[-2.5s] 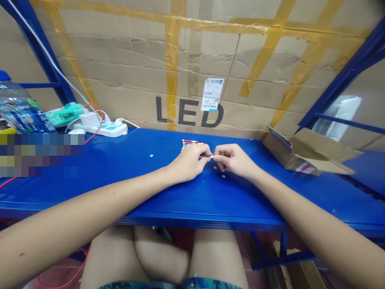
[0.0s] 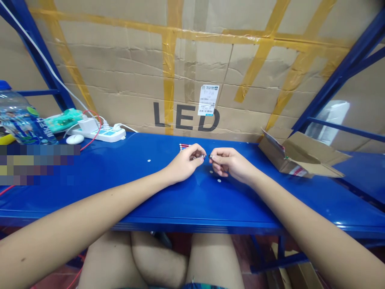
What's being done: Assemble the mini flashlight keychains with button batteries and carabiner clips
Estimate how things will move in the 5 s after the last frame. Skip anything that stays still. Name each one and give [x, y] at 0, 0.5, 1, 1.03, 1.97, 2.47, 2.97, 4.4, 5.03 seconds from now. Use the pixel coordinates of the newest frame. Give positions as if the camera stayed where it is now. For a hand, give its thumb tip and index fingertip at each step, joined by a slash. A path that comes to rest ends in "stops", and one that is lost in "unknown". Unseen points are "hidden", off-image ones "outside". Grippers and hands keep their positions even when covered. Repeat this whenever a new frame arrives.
silver flashlight barrel: [199, 157] hidden hidden hidden hidden [179, 159] hidden [206, 134] hidden
silver flashlight barrel: hidden hidden hidden hidden hidden hidden hidden [214, 162] [207, 156]
flashlight end cap with ring: [211, 158] [210, 168] stops
left hand: [204, 159]/[205, 157] [195, 164]/[198, 166] [189, 162]/[195, 165] [189, 161]/[194, 164] [180, 161]/[180, 163] [185, 158]/[180, 158] [189, 153]/[188, 157] [210, 132]/[207, 128] [254, 129]/[258, 127]
right hand: [209, 158]/[213, 162] [211, 170]/[217, 174] [213, 171]/[216, 174] [213, 171]/[216, 173] [239, 148]/[232, 148] [293, 154]/[294, 156] [286, 150]/[285, 153] [211, 156]/[208, 154] [217, 146]/[216, 141]

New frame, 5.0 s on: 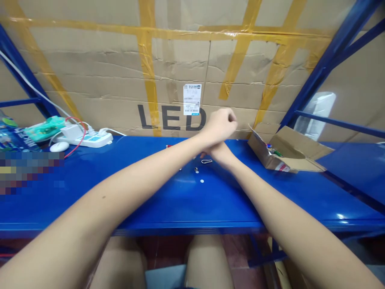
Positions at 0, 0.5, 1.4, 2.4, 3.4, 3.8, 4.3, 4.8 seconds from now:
silver flashlight barrel: [185, 158] [178, 153] [161, 141] [172, 155] [172, 157] [172, 159] [167, 152] [170, 155]
small button battery: [168, 166] [168, 166] [169, 166] [177, 150] [176, 154] hidden hidden hidden
left hand: [232, 128]/[235, 127] [180, 158]/[181, 152] [162, 145]/[164, 142] [172, 157]/[176, 156] [172, 157]/[176, 157] [172, 159]/[177, 161] [168, 152]/[172, 151] [169, 157]/[172, 155]
right hand: [196, 148]/[196, 142] [178, 151]/[182, 149] [171, 167]/[166, 169] [177, 151]/[175, 152] [175, 156]/[177, 156] [173, 160]/[180, 160] [178, 162]/[177, 164] [181, 168]/[179, 171]

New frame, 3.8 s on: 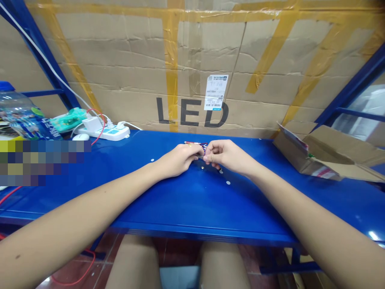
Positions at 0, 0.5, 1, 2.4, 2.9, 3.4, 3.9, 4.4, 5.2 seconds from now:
silver flashlight barrel: [199, 156] [193, 148] [197, 152] [199, 154] [202, 156] [203, 154] [204, 156] [201, 161] [204, 160]
flashlight end cap with ring: [220, 171] hidden hidden [221, 170] [211, 153] [211, 154] [211, 156] [208, 161] [209, 160]
left hand: [198, 156]/[203, 159] [194, 149]/[199, 148] [195, 154]/[199, 152] [199, 157]/[201, 154] [202, 159]/[205, 158] [203, 156]/[203, 155] [203, 154]/[204, 156] [206, 161]/[203, 167] [207, 160]/[205, 165]
right hand: [202, 158]/[208, 158] [206, 159]/[205, 162] [208, 167]/[205, 170] [221, 172]/[221, 172] [209, 156]/[213, 155] [210, 154]/[209, 154] [209, 157]/[212, 164] [210, 161]/[211, 168] [211, 161]/[216, 168]

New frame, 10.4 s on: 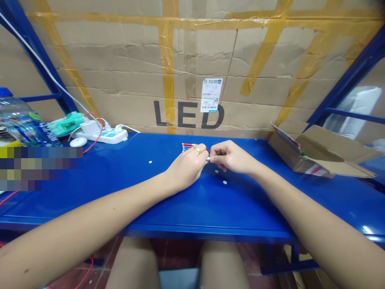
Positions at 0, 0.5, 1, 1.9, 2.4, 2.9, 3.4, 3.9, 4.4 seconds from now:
silver flashlight barrel: [206, 159] [202, 156] [194, 155] stops
flashlight end cap with ring: [209, 159] [207, 155] [199, 154] [203, 156] stops
silver carabiner clip: hidden hidden [224, 161] [207, 158] [207, 156] [208, 153] [207, 152] stops
left hand: [206, 158]/[205, 163] [203, 156]/[201, 159] [196, 156]/[195, 157] [202, 156]/[202, 160] [202, 158]/[200, 161] [200, 157]/[202, 156] [198, 157]/[200, 157] [201, 158]/[204, 153] [203, 156]/[205, 153]
right hand: [210, 160]/[216, 163] [213, 149]/[216, 159] [228, 163]/[224, 162] [204, 156]/[209, 157] [205, 157]/[212, 157] [208, 154]/[210, 158] [207, 153]/[209, 158] [208, 150]/[209, 156] [208, 149]/[210, 155]

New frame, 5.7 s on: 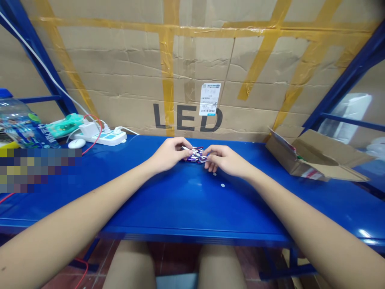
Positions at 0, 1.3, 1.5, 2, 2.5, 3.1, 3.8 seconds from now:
silver flashlight barrel: [196, 153] [199, 159] [197, 158] [198, 159] [198, 159] [198, 158] [208, 152]
silver carabiner clip: [205, 157] hidden hidden hidden hidden hidden [222, 153]
left hand: [194, 152]/[193, 150] [176, 124]/[199, 138] [177, 125]/[201, 142] [180, 126]/[200, 143] [181, 127]/[201, 144] [178, 126]/[198, 143] [178, 126]/[199, 142]
right hand: [207, 158]/[203, 158] [201, 158]/[206, 167] [200, 158]/[206, 167] [200, 159]/[205, 168] [200, 159]/[206, 169] [200, 159]/[205, 168] [210, 153]/[207, 158]

